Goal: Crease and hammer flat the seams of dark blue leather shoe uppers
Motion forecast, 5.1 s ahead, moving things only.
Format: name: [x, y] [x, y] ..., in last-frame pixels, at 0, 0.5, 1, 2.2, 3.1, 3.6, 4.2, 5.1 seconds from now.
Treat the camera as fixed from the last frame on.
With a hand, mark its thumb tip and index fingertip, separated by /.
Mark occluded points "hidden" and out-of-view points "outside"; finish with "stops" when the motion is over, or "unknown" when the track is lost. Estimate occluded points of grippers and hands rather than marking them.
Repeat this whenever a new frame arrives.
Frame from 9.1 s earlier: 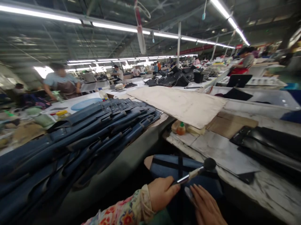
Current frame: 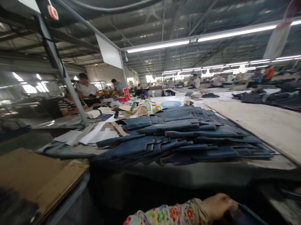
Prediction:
dark blue leather shoe upper: [247, 216] outside outside outside outside outside outside outside
tapered wooden board: hidden [231, 206] [236, 204] [249, 210] [255, 212] [248, 206] [242, 202] [244, 205]
left hand: [234, 206]/[234, 202] outside unknown

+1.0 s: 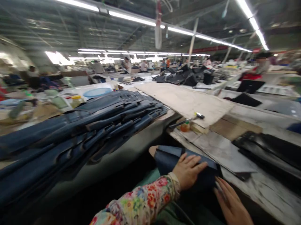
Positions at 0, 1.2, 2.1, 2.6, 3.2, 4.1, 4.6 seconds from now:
small gray creasing tool: [220, 188] [228, 195] [224, 172] [208, 169] [189, 161] [187, 162] [186, 161]
dark blue leather shoe upper: [186, 167] [182, 163] [183, 159] [181, 159] [183, 158] [183, 161] [183, 158]
tapered wooden board: [153, 151] [160, 149] [162, 147] [160, 146] [157, 145] stops
left hand: [200, 174]/[207, 165] [212, 176]/[217, 174] [208, 176]/[217, 172] [197, 171]/[203, 167] [183, 166]/[188, 160] [180, 167]/[182, 160] [180, 167]/[184, 162]
right hand: [212, 186]/[213, 173] [224, 195]/[219, 182] [233, 185]/[225, 171] [214, 181]/[209, 170] [193, 171]/[189, 161] [192, 168]/[187, 163] [192, 169]/[187, 162]

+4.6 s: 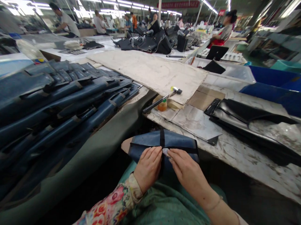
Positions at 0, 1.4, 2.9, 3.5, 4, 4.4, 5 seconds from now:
metal hammer with black grip: [163, 99] [163, 99] [166, 98] [149, 120] [147, 161] [146, 163] [148, 163]
small gray creasing tool: [166, 152] [154, 149] [167, 160] [168, 160] [165, 163] [166, 164] [166, 167]
dark blue leather shoe upper: [162, 149] [161, 151] [165, 152] [166, 155] stops
left hand: [159, 161]/[164, 152] [149, 159]/[153, 150] [155, 116]/[155, 106] [145, 134]/[144, 139] [135, 180]/[135, 186] [133, 185]/[133, 192] [135, 186]/[136, 191]
right hand: [173, 160]/[167, 153] [163, 158]/[154, 151] [178, 172]/[166, 160] [179, 172]/[169, 160] [176, 175]/[166, 162] [177, 175]/[166, 163] [179, 178]/[168, 166]

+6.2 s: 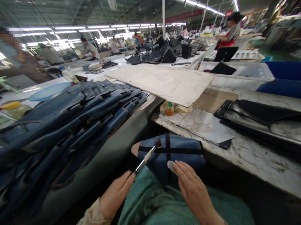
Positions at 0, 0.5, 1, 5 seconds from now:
metal hammer with black grip: [146, 159] [132, 162] hidden [177, 99]
small gray creasing tool: [171, 166] [171, 163] [170, 162] outside
tapered wooden board: [135, 149] [135, 149] [135, 149] [175, 148]
left hand: [135, 175]/[134, 185] [123, 180]/[123, 188] unknown

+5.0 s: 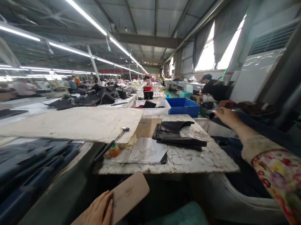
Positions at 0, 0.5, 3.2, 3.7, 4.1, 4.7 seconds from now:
small gray creasing tool: [213, 115] [122, 186] [104, 140] [119, 155] [141, 153] [138, 160]
tapered wooden board: [123, 199] [106, 217] outside outside hidden hidden
dark blue leather shoe upper: hidden hidden [60, 188] [98, 201] [122, 207] [129, 211]
left hand: [109, 204]/[111, 194] [106, 208]/[112, 198] outside outside unknown
right hand: [214, 111]/[212, 111] [133, 181]/[125, 183] [78, 161]/[102, 149] [110, 165]/[123, 162] [138, 159]/[139, 156] [139, 163]/[141, 165]

